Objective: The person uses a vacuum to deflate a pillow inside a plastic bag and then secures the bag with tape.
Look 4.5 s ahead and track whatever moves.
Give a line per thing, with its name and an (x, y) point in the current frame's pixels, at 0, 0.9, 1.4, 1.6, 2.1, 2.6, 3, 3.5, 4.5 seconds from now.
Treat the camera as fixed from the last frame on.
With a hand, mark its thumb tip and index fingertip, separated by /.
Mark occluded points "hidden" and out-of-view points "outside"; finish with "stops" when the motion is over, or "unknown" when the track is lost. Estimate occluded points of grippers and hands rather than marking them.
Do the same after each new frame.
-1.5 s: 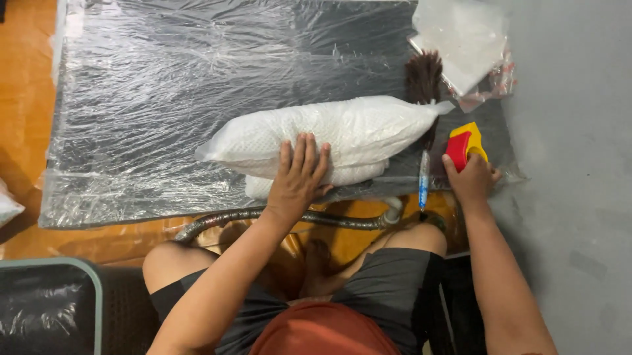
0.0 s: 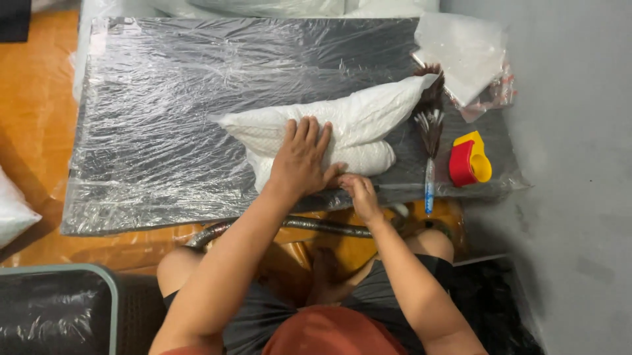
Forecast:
white plastic-wrapped pillow bundle: (321, 138) (318, 161) (301, 174) (307, 171) (301, 175) (288, 178) (278, 189) (276, 208) (296, 183)
left hand: (344, 169)/(328, 126) (317, 132)/(286, 133) (292, 134)/(251, 140) (309, 145)/(254, 141) (296, 149)/(250, 145) (276, 150)/(245, 148) (248, 164)/(247, 166) (226, 186)/(252, 177) (290, 148)/(243, 132)
right hand: (347, 177)/(338, 180) (359, 167)/(362, 175) (374, 100)/(389, 99) (331, 124)/(350, 117) (389, 113)/(374, 112) (326, 157)/(336, 143) (329, 187)/(328, 158) (315, 229)/(317, 183) (355, 177)/(348, 163)

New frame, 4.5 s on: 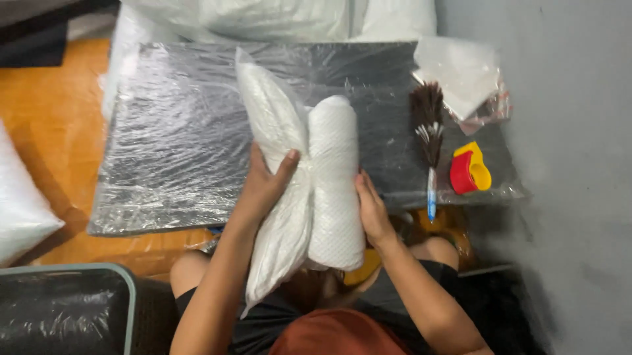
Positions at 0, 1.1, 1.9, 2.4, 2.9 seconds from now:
white plastic-wrapped pillow bundle: (306, 180) (315, 176) (288, 173) hidden hidden
left hand: (302, 145)/(259, 135) (293, 175)/(276, 172) (243, 138)/(254, 154) unknown
right hand: (360, 176)/(354, 165) (360, 186)/(361, 176) (454, 238)/(451, 232) (494, 298)/(508, 313) (508, 295)/(511, 296)

